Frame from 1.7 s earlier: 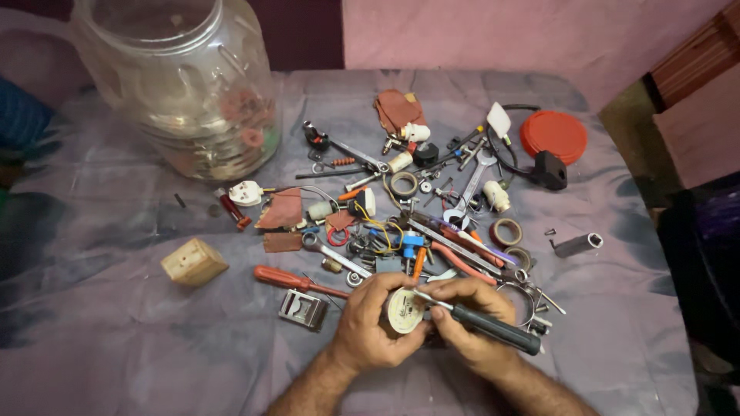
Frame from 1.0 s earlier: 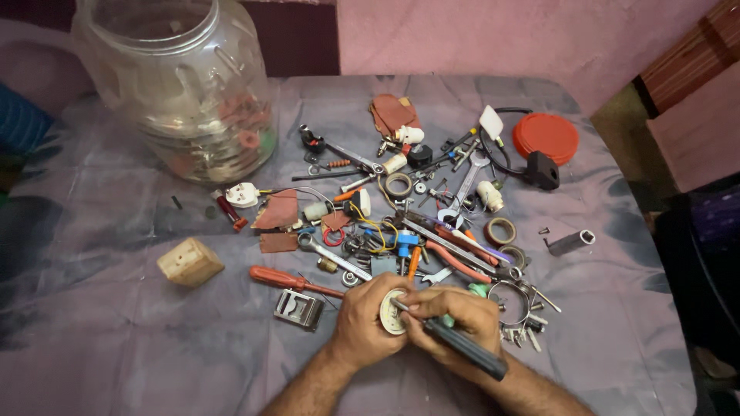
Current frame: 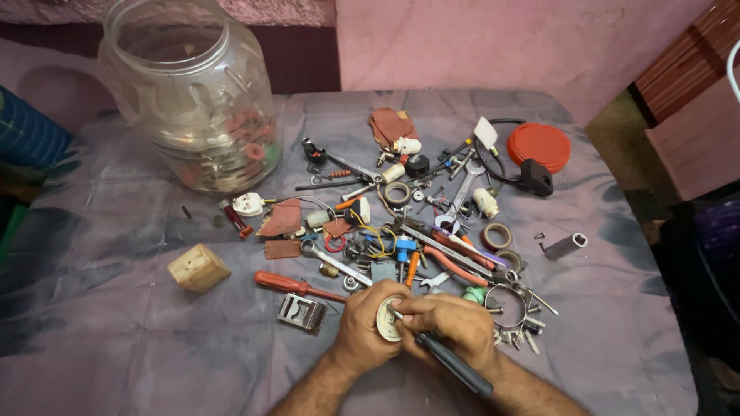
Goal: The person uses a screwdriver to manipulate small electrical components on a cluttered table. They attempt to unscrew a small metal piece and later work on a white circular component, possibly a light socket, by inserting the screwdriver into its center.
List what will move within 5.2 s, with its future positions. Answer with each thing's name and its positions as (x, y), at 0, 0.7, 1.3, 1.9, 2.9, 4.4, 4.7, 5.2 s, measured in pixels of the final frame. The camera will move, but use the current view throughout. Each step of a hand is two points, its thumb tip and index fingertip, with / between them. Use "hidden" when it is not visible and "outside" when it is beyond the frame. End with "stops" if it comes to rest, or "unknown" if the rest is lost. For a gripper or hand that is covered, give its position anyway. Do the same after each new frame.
black-handled screwdriver: (443, 352) (443, 358) (443, 357) (448, 357) (444, 366) (444, 371) (446, 375) (459, 356)
left hand: (414, 320)/(406, 298) (414, 320)/(407, 298) (414, 321)/(407, 300) (414, 322)/(406, 295) (421, 332)/(407, 295) (421, 337)/(407, 299) (417, 330)/(404, 294) (406, 320)/(398, 283)
right hand: (400, 329)/(411, 320) (399, 330)/(413, 325) (399, 329)/(414, 323) (401, 329)/(418, 322) (398, 344)/(408, 336) (398, 344)/(408, 339) (401, 342)/(411, 339) (414, 325)/(432, 321)

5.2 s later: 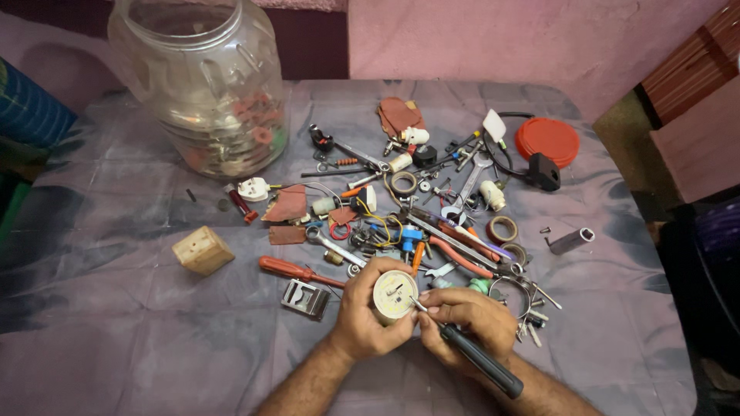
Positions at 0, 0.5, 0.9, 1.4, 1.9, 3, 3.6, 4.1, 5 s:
left hand: (412, 310)/(406, 273) (410, 313)/(410, 274) (412, 311)/(411, 276) (415, 313)/(414, 279) (412, 315)/(414, 279) (414, 314)/(417, 280) (416, 312)/(416, 279) (415, 311)/(399, 270) (386, 299)/(408, 265)
right hand: (421, 314)/(439, 311) (420, 313)/(438, 308) (419, 313)/(437, 306) (415, 313)/(433, 307) (416, 315)/(433, 309) (417, 314)/(432, 309) (415, 313)/(431, 309) (427, 307)/(443, 301) (423, 309)/(429, 291)

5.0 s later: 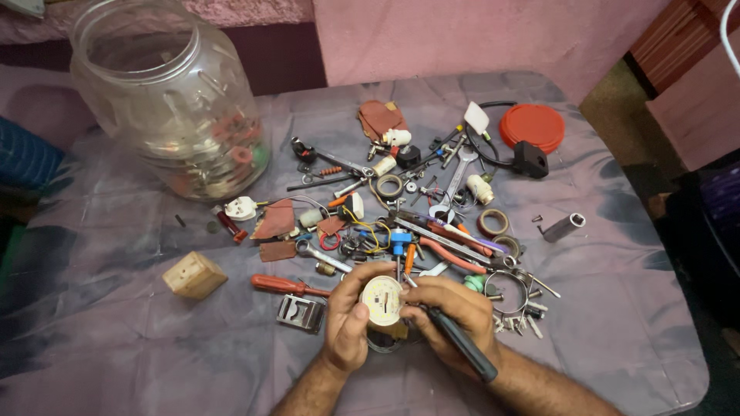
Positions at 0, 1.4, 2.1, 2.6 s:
black-handled screwdriver: (453, 332) (455, 322) (456, 313) (462, 300)
white round socket component: (383, 302) (295, 226) hidden hidden
left hand: (365, 306)/(388, 268) (314, 238)/(265, 226) (324, 129)/(316, 113) (407, 136)/(401, 123)
right hand: (405, 311)/(410, 292) (423, 296)/(428, 277) (417, 301)/(427, 263) (433, 284)/(447, 263)

